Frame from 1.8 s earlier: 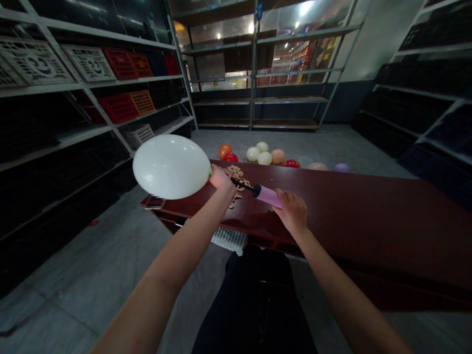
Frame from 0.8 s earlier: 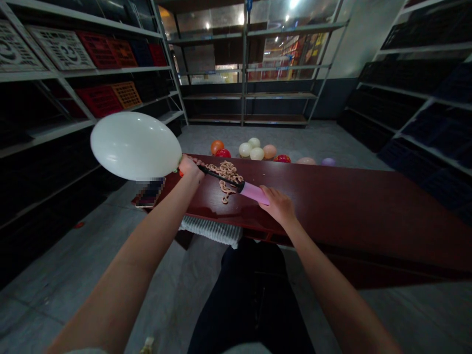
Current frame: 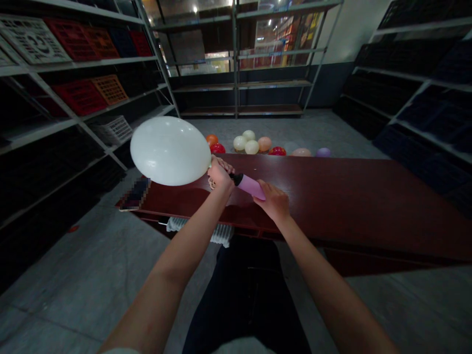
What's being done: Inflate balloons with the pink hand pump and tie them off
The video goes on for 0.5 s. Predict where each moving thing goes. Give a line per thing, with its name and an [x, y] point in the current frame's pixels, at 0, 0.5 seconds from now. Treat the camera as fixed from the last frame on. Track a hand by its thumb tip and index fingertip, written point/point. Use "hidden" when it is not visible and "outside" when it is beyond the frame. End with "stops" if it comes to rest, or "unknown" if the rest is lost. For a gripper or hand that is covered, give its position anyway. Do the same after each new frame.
white balloon: [170, 150] [148, 173]
pink hand pump: [250, 186] [261, 193]
left hand: [215, 155]/[219, 167] [195, 164]/[194, 172]
right hand: [256, 194]/[257, 182] [273, 201]/[270, 187]

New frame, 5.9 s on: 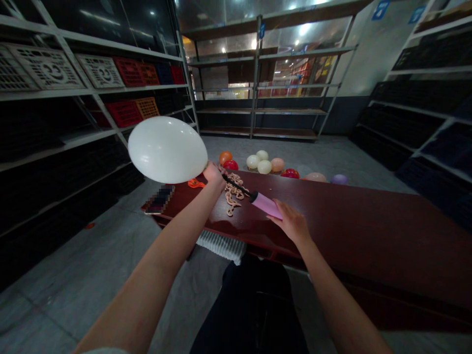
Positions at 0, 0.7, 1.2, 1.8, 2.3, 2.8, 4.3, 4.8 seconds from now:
white balloon: [167, 149] [206, 154] [213, 154] [268, 146] [269, 147] [273, 149] [291, 147] [278, 148]
left hand: [216, 160]/[213, 167] [241, 170]/[241, 181] [245, 174]/[245, 179] [249, 178]/[252, 180] [264, 179]/[262, 182] [267, 183]/[264, 182] [276, 174]/[270, 170] [273, 171]/[274, 168]
right hand: [269, 214]/[272, 200] [272, 212]/[277, 202] [257, 200]/[259, 188] [259, 189]/[249, 175] [271, 178]/[267, 175] [273, 179]/[270, 182] [278, 176]/[275, 176] [272, 177]/[267, 177]

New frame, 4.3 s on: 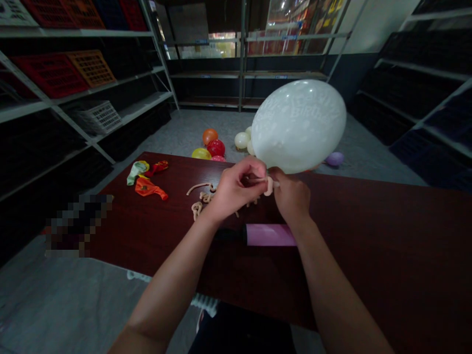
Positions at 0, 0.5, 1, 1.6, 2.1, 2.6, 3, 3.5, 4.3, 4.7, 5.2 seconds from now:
white balloon: [299, 126] [276, 129] [263, 135] [254, 139] [256, 141] [252, 144] [255, 144] [281, 148] [261, 140] [241, 150] [266, 141]
short beige string: [268, 186] [271, 178] [268, 171] [271, 170] [267, 168] [266, 169] [269, 172] [259, 177] [272, 184] [278, 180] [269, 184]
left hand: [273, 185]/[262, 176] [268, 179]/[269, 173] [262, 184]/[268, 167] [264, 175]/[273, 173] [259, 174]/[267, 171] [260, 173]/[264, 171] [262, 175]/[266, 172] [262, 164]/[261, 163] [265, 174]/[269, 173] [274, 195]/[282, 192] [266, 184]/[268, 177]
right hand: [274, 176]/[269, 174] [264, 178]/[257, 177] [257, 179]/[252, 174] [262, 175]/[256, 174] [268, 170]/[252, 166] [284, 163]/[272, 155] [271, 171]/[270, 171] [252, 179]/[247, 182] [276, 168]/[277, 178] [274, 171]/[278, 182] [268, 174]/[271, 186]

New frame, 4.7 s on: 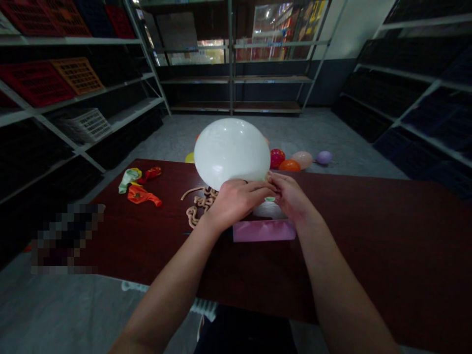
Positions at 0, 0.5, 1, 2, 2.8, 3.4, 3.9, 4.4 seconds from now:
white balloon: [232, 153] [255, 143] [248, 144] [248, 145] [248, 144] [247, 143] [250, 146] [246, 142]
short beige string: [268, 180] [260, 184] [260, 184] [250, 181] [255, 171] [250, 170] [251, 180] [252, 174]
left hand: [265, 195]/[273, 192] [257, 184]/[258, 178] [253, 185]/[255, 181] [253, 170]/[257, 169] [253, 170]/[257, 159] [256, 172]/[255, 172] [258, 188]/[255, 184] [255, 178]/[253, 174]
right hand: [264, 171]/[269, 183] [259, 175]/[262, 186] [261, 175]/[262, 190] [244, 186]/[246, 181] [254, 174]/[254, 174] [258, 170]/[260, 173] stops

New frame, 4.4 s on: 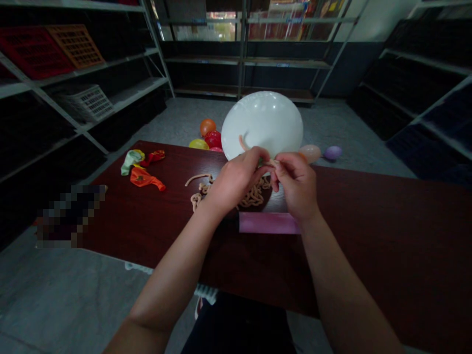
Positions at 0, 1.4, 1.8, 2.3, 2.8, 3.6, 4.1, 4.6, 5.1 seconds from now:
white balloon: [263, 125] [265, 117] [289, 111] [286, 126] [284, 116] [263, 126] [306, 99] [302, 91] [228, 51]
short beige string: [265, 162] [260, 159] [253, 157] [243, 158] [256, 153] [239, 162] [260, 154] [257, 154] hidden
left hand: [269, 167]/[266, 162] [267, 165]/[262, 165] [255, 146]/[249, 153] [232, 137]/[239, 150] [265, 158]/[264, 159] [225, 135]/[233, 156] [258, 152]/[259, 157] [255, 152]/[260, 159] [232, 149]/[233, 140]
right hand: [272, 161]/[273, 164] [267, 164]/[266, 168] [261, 166]/[260, 172] [255, 172]/[252, 176] [271, 161]/[267, 168] [251, 175]/[247, 179] [266, 166]/[260, 167] [269, 165]/[261, 161] [265, 185]/[259, 177]

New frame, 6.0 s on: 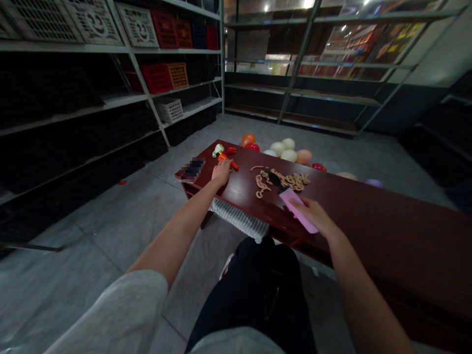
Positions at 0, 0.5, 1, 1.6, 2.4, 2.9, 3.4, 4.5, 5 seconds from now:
pink hand pump: [294, 205] [297, 204] [309, 204] [328, 219] [324, 221] [325, 222] [325, 224] [288, 213] [281, 204]
orange balloon: [226, 160] [227, 163] [231, 167] [282, 172] [297, 158] [303, 164] hidden [250, 177] [244, 178]
left hand: [230, 170]/[231, 161] [240, 174]/[238, 168] [238, 176]/[236, 172] [283, 166]/[285, 161] [305, 158]/[302, 150] [315, 166]/[310, 157] unknown
right hand: [289, 200]/[289, 203] [298, 194]/[285, 201] [317, 195]/[299, 200] [334, 208]/[312, 213] [331, 211]/[309, 218] [331, 210]/[308, 217] [329, 211]/[307, 218] [281, 214]/[284, 210] [277, 210]/[283, 200]

